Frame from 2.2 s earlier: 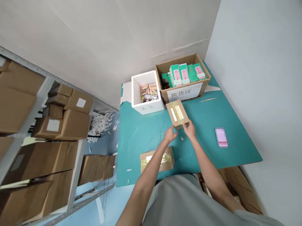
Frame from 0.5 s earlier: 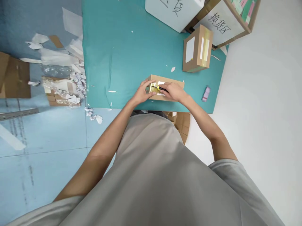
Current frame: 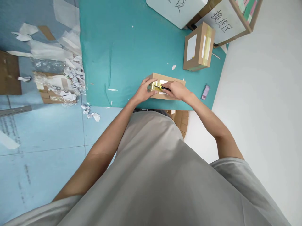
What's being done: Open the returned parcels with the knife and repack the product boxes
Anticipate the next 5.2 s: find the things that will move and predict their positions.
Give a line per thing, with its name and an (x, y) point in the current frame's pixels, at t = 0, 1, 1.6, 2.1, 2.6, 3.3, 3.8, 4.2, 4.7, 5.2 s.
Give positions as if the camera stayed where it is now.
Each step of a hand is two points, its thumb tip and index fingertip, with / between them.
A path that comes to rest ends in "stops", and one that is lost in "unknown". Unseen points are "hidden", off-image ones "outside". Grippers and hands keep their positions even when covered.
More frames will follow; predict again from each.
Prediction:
long narrow cardboard parcel with yellow tape: (167, 87) (166, 87) (164, 89) (154, 87) (171, 89) (174, 88) stops
black and yellow utility knife: (163, 88) (169, 87) (189, 93) (178, 96) (189, 91) (168, 95) (167, 95) (164, 93) (166, 104) hidden
left hand: (157, 93)/(156, 79) (158, 90)/(152, 78) (154, 90)/(149, 79) (135, 87)/(125, 77) unknown
right hand: (161, 90)/(161, 90) (169, 89)/(171, 91) (190, 93)/(185, 93) (174, 91)/(174, 97) (184, 89)/(185, 95) (165, 96)/(165, 90) (164, 95)/(165, 89) (163, 94)/(163, 89) (167, 107)/(165, 99) unknown

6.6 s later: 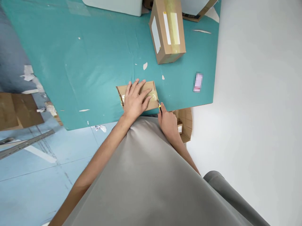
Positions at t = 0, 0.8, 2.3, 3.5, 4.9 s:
long narrow cardboard parcel with yellow tape: (138, 97) (136, 98) (146, 99) (147, 98) (138, 101)
black and yellow utility knife: (160, 107) (161, 108) (164, 93) (154, 98) (165, 102)
left hand: (151, 98)/(152, 90) (150, 99)/(150, 89) (129, 106)/(127, 99) (128, 105)/(126, 97) (114, 107)/(112, 100)
right hand: (161, 112)/(162, 103) (160, 110)/(161, 101) (161, 95)/(160, 91) (148, 101)/(147, 99) (155, 99)/(160, 100)

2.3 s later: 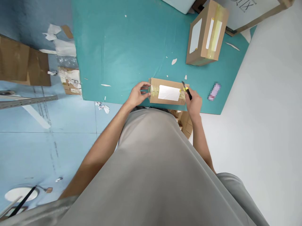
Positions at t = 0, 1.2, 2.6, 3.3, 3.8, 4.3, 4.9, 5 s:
long narrow cardboard parcel with yellow tape: (168, 92) (169, 91) (159, 92) (171, 92) stops
black and yellow utility knife: (187, 91) (177, 93) (185, 99) (184, 100) (163, 97) (160, 96) (164, 105) (162, 103)
left hand: (151, 94)/(150, 86) (149, 93)/(150, 85) (135, 91)/(134, 84) (158, 78)/(158, 73) (160, 82)/(160, 75) stops
right hand: (185, 92)/(183, 89) (171, 94)/(168, 93) (179, 94)/(180, 97) (183, 97)/(180, 96) (162, 100)/(163, 93) (160, 100)/(162, 93) (164, 107)/(163, 100) (163, 105)/(162, 99)

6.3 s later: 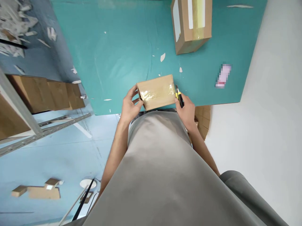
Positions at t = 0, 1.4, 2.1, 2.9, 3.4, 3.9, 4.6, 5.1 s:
long narrow cardboard parcel with yellow tape: (157, 92) (157, 91) (159, 92) (138, 96) (153, 91) (152, 86) (155, 90) (159, 91)
black and yellow utility knife: (179, 97) (184, 102) (194, 95) (189, 91) stops
left hand: (146, 97)/(139, 82) (174, 95)/(177, 86) (151, 95)/(140, 78) unknown
right hand: (177, 98)/(177, 92) (181, 107)/(183, 102) (190, 93)/(197, 90) (159, 87)/(157, 87) (173, 87)/(173, 87) (157, 84)/(160, 67) (181, 87)/(181, 75) (187, 92)/(191, 82)

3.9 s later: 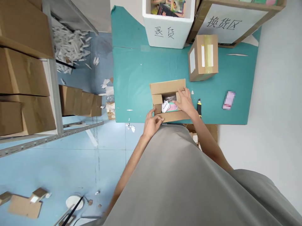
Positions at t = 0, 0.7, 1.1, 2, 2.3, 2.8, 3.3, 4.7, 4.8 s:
long narrow cardboard parcel with yellow tape: (170, 102) (172, 105) (175, 106) (176, 107) (177, 106) (176, 109) (176, 105) (142, 126) (142, 126)
crumpled white paper: (166, 107) (166, 107) (166, 107) (154, 106) (91, 104) hidden hidden hidden hidden
green product box with pink bottle picture: (173, 107) (173, 107) (173, 107) (173, 107) (173, 107) (174, 109) (170, 106) (165, 40) (162, 52)
left hand: (162, 118)/(161, 118) (164, 111)/(169, 106) (160, 107)/(157, 101) (151, 108)/(148, 101) (104, 102)/(80, 94) (171, 109)/(173, 108) (159, 111)/(163, 104) (118, 53)/(131, 30) (115, 59)/(131, 41)
right hand: (173, 101)/(177, 89) (193, 105)/(194, 96) (198, 110)/(201, 102) (181, 112)/(180, 106) (182, 112)/(180, 106) (178, 110)/(175, 109) (183, 107)/(176, 104) (135, 60)/(207, 16) (149, 62)/(213, 15)

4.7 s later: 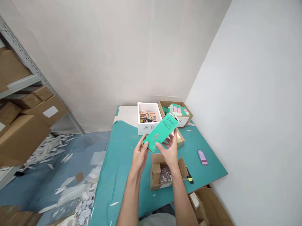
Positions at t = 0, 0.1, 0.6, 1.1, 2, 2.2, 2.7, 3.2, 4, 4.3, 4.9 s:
green product box with pink bottle picture: (161, 132) (161, 137) (145, 147) (143, 154) (145, 162) (142, 164) (143, 161) (147, 163) (148, 164) (151, 163) (151, 159)
left hand: (148, 140)/(147, 132) (145, 143)/(146, 135) (122, 146)/(126, 143) (110, 151)/(118, 150) (121, 148)/(130, 145) (125, 150)/(129, 147) (135, 148)/(131, 146) (135, 147)/(137, 147) (139, 152)/(139, 147) (138, 148)/(139, 148) (141, 147)/(138, 147)
right hand: (158, 141)/(174, 126) (164, 140)/(176, 126) (156, 155)/(162, 146) (153, 165)/(164, 154) (151, 178)/(145, 173) (149, 179)/(143, 180) (145, 182)/(152, 164) (148, 184)/(154, 165) (148, 184)/(157, 163) (156, 177)/(156, 170) (148, 187)/(159, 161)

